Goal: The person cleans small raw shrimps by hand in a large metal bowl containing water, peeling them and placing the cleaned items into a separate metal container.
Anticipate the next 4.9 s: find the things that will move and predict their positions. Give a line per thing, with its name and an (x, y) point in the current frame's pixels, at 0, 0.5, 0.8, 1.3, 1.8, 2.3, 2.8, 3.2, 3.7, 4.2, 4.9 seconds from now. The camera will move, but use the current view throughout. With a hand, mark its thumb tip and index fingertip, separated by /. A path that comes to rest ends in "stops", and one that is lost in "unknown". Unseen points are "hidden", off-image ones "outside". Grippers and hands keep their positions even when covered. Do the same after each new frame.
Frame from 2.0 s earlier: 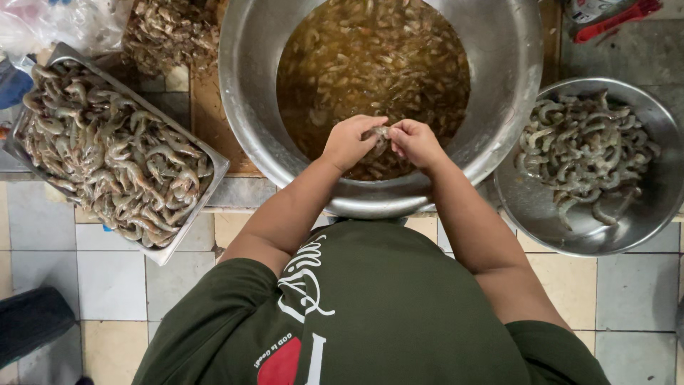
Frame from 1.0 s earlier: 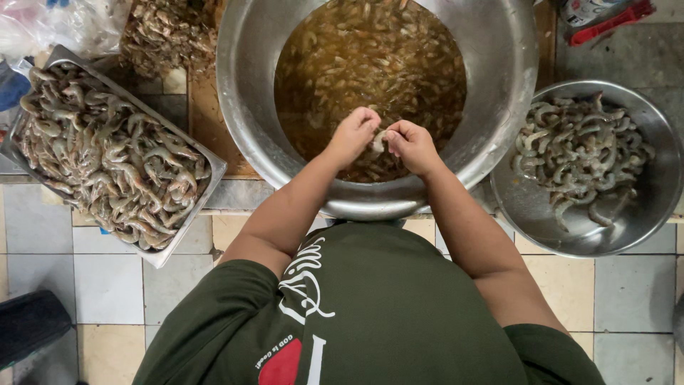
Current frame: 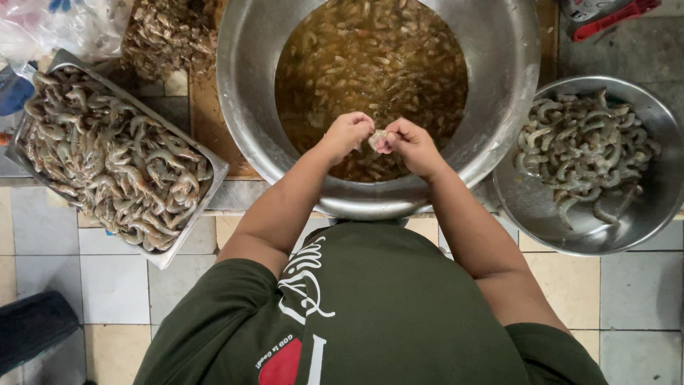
small raw shrimp: (377, 139) (386, 132) (383, 137) (382, 143) (397, 130) hidden hidden hidden hidden hidden hidden
small raw shrimp: hidden hidden hidden hidden hidden hidden hidden hidden (377, 125) (377, 131) (384, 138)
left hand: (369, 127)/(373, 130) (379, 134)/(381, 128) (376, 132)/(380, 121) (379, 131)/(383, 133) (394, 140)/(392, 140) (355, 146)/(359, 139) (322, 120)/(326, 105) (333, 159)/(338, 157) (374, 138)/(372, 134) (368, 138)/(368, 143) (380, 140)/(380, 139)
right hand: (389, 137)/(385, 139) (396, 131)/(391, 132) (394, 133)/(391, 135) (390, 139)/(388, 141) (409, 130)/(406, 134) (640, 140)/(617, 132) (392, 138)/(383, 136) (384, 161)/(379, 160) (374, 119)/(380, 127) (383, 134)/(387, 135) (383, 137)/(387, 139)

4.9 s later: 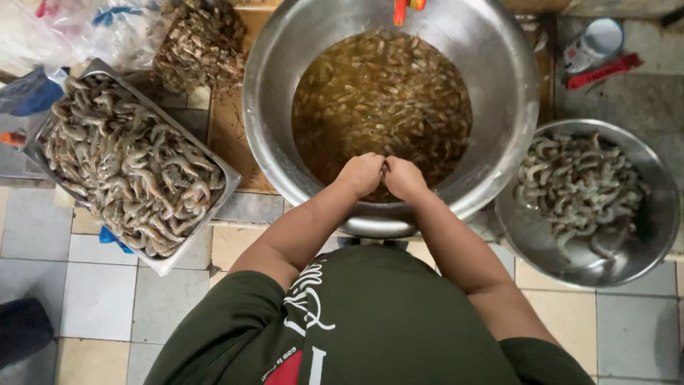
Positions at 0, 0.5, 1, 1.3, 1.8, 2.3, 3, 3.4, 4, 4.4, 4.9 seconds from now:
small raw shrimp: (384, 167) (386, 164) (395, 144) (382, 152) (380, 166) (390, 160) (383, 156) (383, 163) (388, 159) (384, 167) (390, 153)
left hand: (380, 169)/(380, 168) (385, 166)/(387, 166) (375, 161)/(377, 158) (385, 155)/(388, 149) (376, 144)/(380, 140) (383, 175)/(393, 147) (385, 161)/(390, 147) (382, 152)/(385, 152) (388, 160)/(393, 152) (382, 151)/(386, 149) (387, 160)/(384, 159)
right hand: (383, 166)/(386, 169) (388, 168)/(394, 170) (401, 146)/(396, 148) (390, 156)/(386, 159) (386, 164)/(388, 173) (399, 150)/(397, 159) (393, 156)/(393, 165) (386, 160)/(387, 169) (395, 154)/(395, 165) (390, 158)/(391, 168) (398, 153)/(399, 164)

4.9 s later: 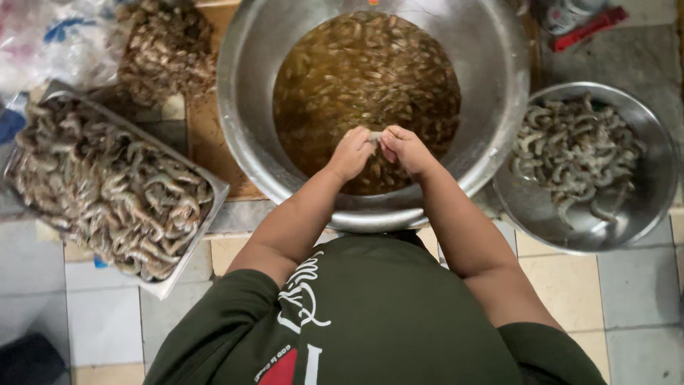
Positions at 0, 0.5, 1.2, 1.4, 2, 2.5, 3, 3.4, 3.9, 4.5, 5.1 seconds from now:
small raw shrimp: (375, 136) (525, 76) hidden hidden hidden hidden hidden hidden hidden hidden hidden
small raw shrimp: hidden hidden (357, 147) (367, 144) (376, 136) (374, 138) (388, 126) (377, 141) (374, 147) (369, 139) (377, 126)
left hand: (373, 143)/(371, 142) (324, 148)/(309, 131) (352, 140)/(357, 138) (362, 147)/(370, 136) (368, 150)/(365, 143) (369, 144)/(364, 144) (334, 157)/(333, 151) (372, 142)/(373, 128) (371, 147)/(374, 142) (359, 136)/(366, 133) (349, 153)/(352, 147)
right hand: (383, 134)/(386, 146) (527, 97)/(515, 88) (359, 162)/(358, 140) (370, 146)/(371, 136) (382, 140)/(377, 133) (374, 143)/(379, 146) (392, 129)/(394, 134) (379, 141)/(386, 145) (373, 146)/(380, 148) (377, 144)/(373, 144) (385, 125)/(383, 133)

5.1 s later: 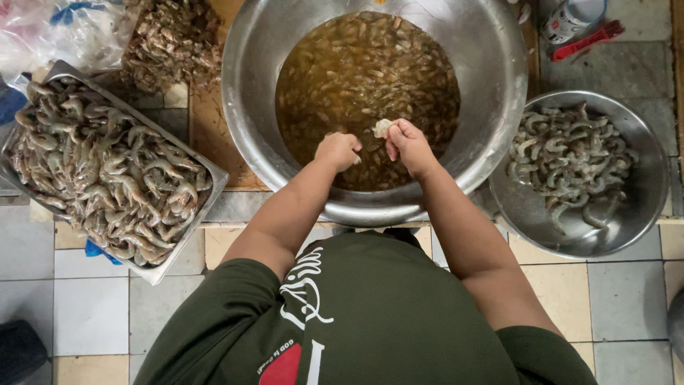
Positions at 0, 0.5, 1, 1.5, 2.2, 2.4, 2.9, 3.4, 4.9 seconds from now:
small raw shrimp: (383, 128) (370, 132) (381, 137) (371, 144) (372, 150) (375, 149) (574, 115) hidden hidden
small raw shrimp: hidden hidden hidden hidden hidden hidden hidden (341, 163) (380, 142)
left hand: (353, 154)/(356, 147) (370, 140)/(377, 132) (380, 143)/(384, 135) (363, 141)/(366, 141) (372, 151)/(375, 148) (376, 157)/(379, 141) (309, 146)/(318, 126) (338, 175)/(342, 168) (368, 146)/(364, 149)
right hand: (391, 127)/(388, 136) (381, 137)/(380, 146) (385, 135)/(387, 149) (381, 138)/(383, 150) (381, 144)/(384, 156) (379, 147)/(380, 158) (552, 129)/(536, 117) (377, 162)/(376, 154) (385, 143)/(390, 148)

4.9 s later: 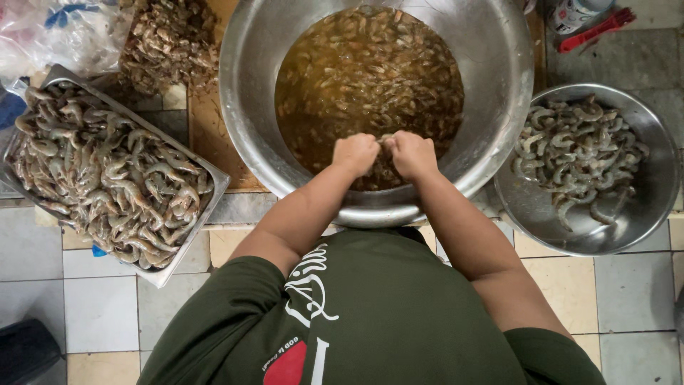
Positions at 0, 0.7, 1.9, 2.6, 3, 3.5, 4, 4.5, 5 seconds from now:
left hand: (373, 144)/(369, 147) (383, 143)/(385, 136) (382, 138)/(387, 129) (363, 118)/(366, 110) (383, 140)/(388, 133) (361, 146)/(360, 145) (382, 149)/(388, 123) (388, 141)/(396, 132) (358, 158)/(348, 135)

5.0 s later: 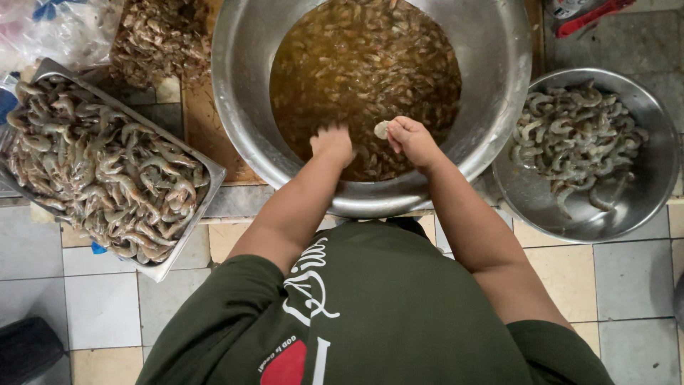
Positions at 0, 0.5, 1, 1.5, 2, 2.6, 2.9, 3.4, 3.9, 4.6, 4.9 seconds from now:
small raw shrimp: (382, 129) (384, 137) (378, 141) (380, 132) (603, 97) hidden hidden hidden hidden hidden hidden
small raw shrimp: hidden hidden hidden hidden hidden hidden (399, 131) (391, 138) (400, 131) (386, 146) (385, 140)
left hand: (354, 152)/(343, 129) (377, 136)/(384, 125) (375, 128)/(378, 127) (379, 139)/(380, 135) (303, 100)/(291, 88) (376, 145)/(370, 145) (392, 145)/(394, 132) (390, 145)/(389, 135) (367, 147)/(367, 133) (386, 147)/(386, 142) (381, 139)/(384, 137)
right hand: (390, 125)/(391, 139) (390, 129)/(387, 137) (385, 136)/(386, 145) (386, 133)/(387, 141) (604, 108)/(577, 105) (388, 139)/(392, 142) (394, 135)/(394, 136) (389, 138)/(388, 150) (405, 139)/(406, 137) (385, 145)/(387, 145) (385, 142)/(389, 144)

